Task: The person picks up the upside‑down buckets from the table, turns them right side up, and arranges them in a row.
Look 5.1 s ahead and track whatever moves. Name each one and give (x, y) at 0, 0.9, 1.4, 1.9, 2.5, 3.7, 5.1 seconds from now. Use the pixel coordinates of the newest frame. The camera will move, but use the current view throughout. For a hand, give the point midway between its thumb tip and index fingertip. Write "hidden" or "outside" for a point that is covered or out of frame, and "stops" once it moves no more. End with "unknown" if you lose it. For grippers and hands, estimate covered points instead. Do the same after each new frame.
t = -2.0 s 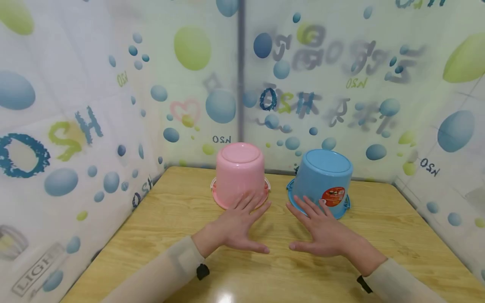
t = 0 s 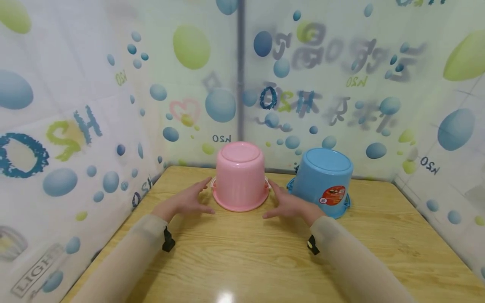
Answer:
pink plastic bucket: (240, 176) (240, 176) (239, 176) (237, 172) (235, 170) (235, 155) (238, 163)
left hand: (209, 193) (215, 187) (215, 185) (211, 181) (207, 181) (206, 170) (205, 165)
right hand: (261, 195) (257, 191) (256, 190) (253, 184) (252, 183) (256, 178) (262, 169)

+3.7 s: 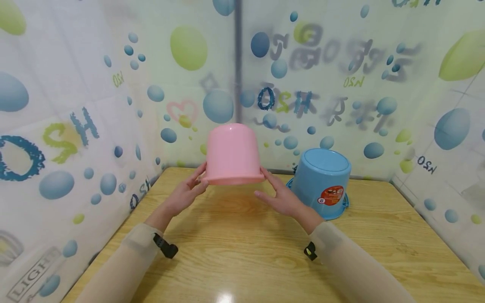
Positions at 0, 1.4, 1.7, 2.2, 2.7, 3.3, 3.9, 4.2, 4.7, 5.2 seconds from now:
pink plastic bucket: (233, 156) (237, 164) (237, 165) (237, 170) stops
left hand: (204, 172) (203, 166) (205, 169) (204, 171) (204, 168) (205, 165) (204, 162) (206, 160) stops
right hand: (254, 179) (261, 169) (262, 170) (260, 173) (262, 171) (263, 167) (262, 163) (262, 161) (262, 160) (261, 158)

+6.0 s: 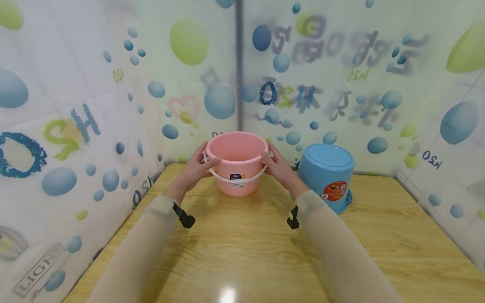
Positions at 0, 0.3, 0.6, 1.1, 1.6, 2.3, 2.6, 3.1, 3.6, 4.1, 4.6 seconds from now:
left hand: (209, 149) (209, 149) (208, 149) (204, 144) (223, 148) (258, 182) (271, 195) (285, 207) (291, 201) (291, 194) (294, 190)
right hand: (261, 147) (261, 147) (262, 147) (265, 148) (275, 170) (297, 196) (310, 199) (330, 204) (347, 203) (344, 203) (339, 202)

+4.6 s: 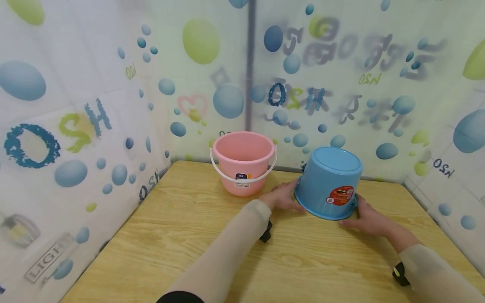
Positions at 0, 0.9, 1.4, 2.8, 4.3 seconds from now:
blue plastic bucket: (328, 183) (329, 177) (327, 168) (323, 161) (323, 173)
left hand: (299, 193) (299, 188) (297, 180) (289, 166) (289, 164)
right hand: (345, 207) (345, 199) (346, 189) (350, 180) (353, 175)

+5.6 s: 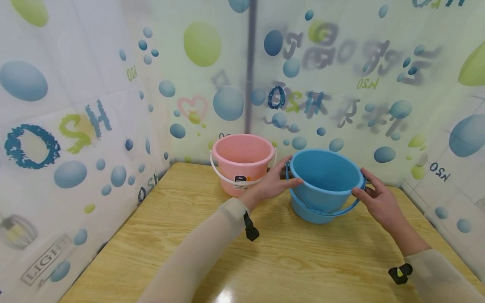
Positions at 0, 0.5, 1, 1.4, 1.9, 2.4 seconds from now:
blue plastic bucket: (324, 185) (323, 185) (323, 181) (322, 179) stops
left hand: (293, 166) (294, 164) (294, 160) (293, 157) stops
right hand: (354, 178) (353, 176) (351, 172) (351, 168) stops

